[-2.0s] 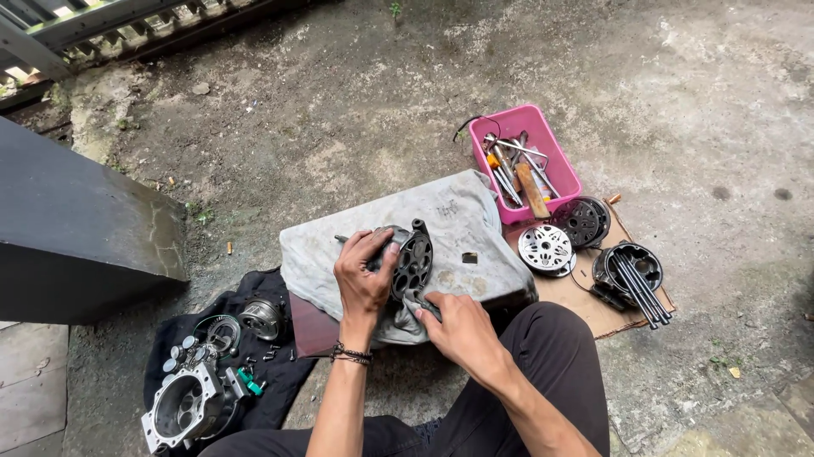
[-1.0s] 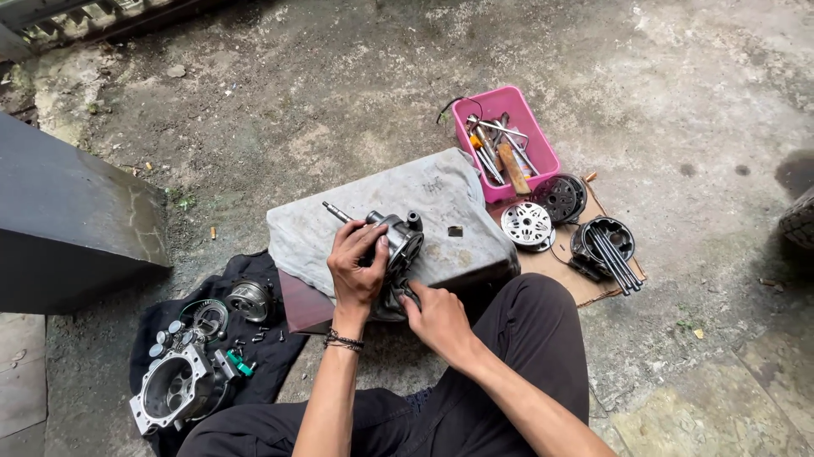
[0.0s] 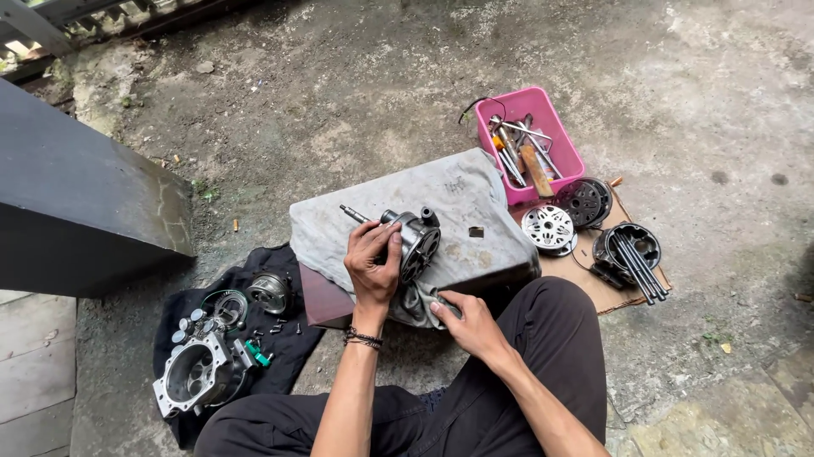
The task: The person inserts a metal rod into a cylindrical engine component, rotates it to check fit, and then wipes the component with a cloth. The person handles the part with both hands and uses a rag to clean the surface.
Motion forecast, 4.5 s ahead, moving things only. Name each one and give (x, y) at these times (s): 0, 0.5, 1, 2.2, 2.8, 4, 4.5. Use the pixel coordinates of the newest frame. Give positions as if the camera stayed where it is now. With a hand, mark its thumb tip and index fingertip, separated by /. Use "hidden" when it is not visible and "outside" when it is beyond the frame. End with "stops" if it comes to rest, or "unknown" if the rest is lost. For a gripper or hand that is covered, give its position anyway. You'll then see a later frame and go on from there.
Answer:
dark metal rod tool: (448, 306) (438, 298) (439, 298) (451, 303) (431, 296) (420, 295) (438, 294)
right hand: (434, 308)/(432, 299) (422, 299)/(421, 301) (422, 300)/(423, 294) (435, 304)/(430, 310) (421, 300)/(423, 292) (414, 301)/(421, 292) (426, 300)/(419, 301)

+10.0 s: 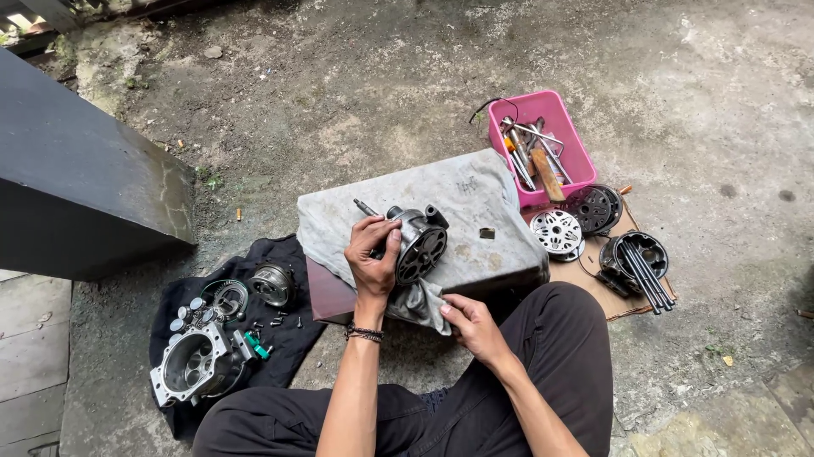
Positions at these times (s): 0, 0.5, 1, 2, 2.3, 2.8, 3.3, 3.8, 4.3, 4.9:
dark metal rod tool: hidden (441, 299) (441, 302) (466, 312) (473, 315) (450, 308) (451, 308) (453, 307) (455, 307) (438, 298)
right hand: (441, 308)/(433, 304) (422, 295)/(425, 294) (426, 298)/(425, 290) (464, 305)/(447, 295) (457, 316)/(449, 306) (432, 305)/(430, 297) (431, 287)/(423, 292) (448, 306)/(433, 306) (437, 306)/(434, 298) (422, 296)/(424, 289)

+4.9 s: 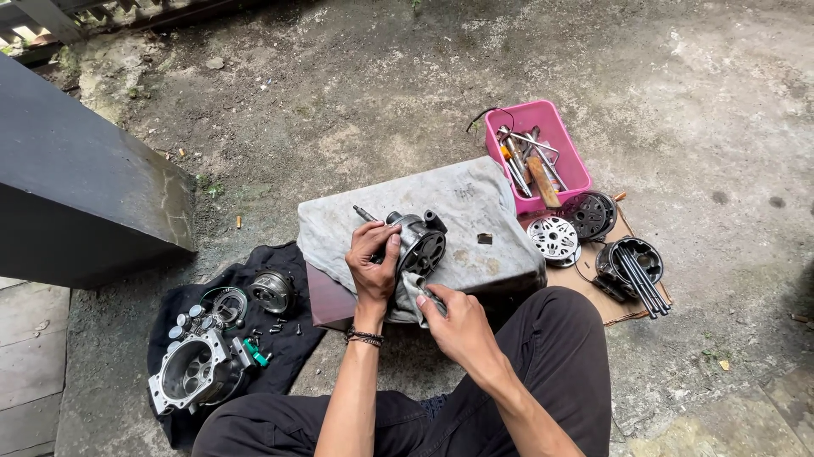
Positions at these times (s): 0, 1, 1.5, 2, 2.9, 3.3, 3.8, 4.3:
dark metal rod tool: (436, 302) (439, 314) (447, 316) (436, 302) hidden hidden (434, 293) hidden
right hand: (420, 300)/(422, 294) (425, 288)/(422, 305) (431, 318)/(427, 306) (421, 298)/(422, 291) (419, 285)/(412, 291) (416, 295)/(423, 286) stops

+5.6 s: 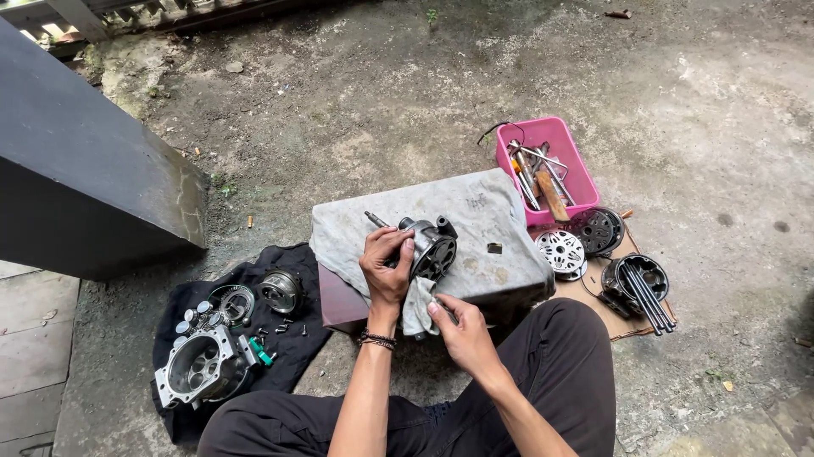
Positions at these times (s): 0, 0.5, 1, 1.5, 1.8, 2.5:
left hand: (411, 244)/(413, 233) (412, 238)/(416, 230) (413, 238)/(417, 231) (405, 247)/(392, 251) (411, 253)/(395, 270) (411, 245)/(399, 268)
right hand: (433, 309)/(431, 299) (426, 302)/(432, 294) (428, 292)/(427, 307) (435, 304)/(432, 299) (444, 301)/(435, 309) (437, 305)/(445, 294)

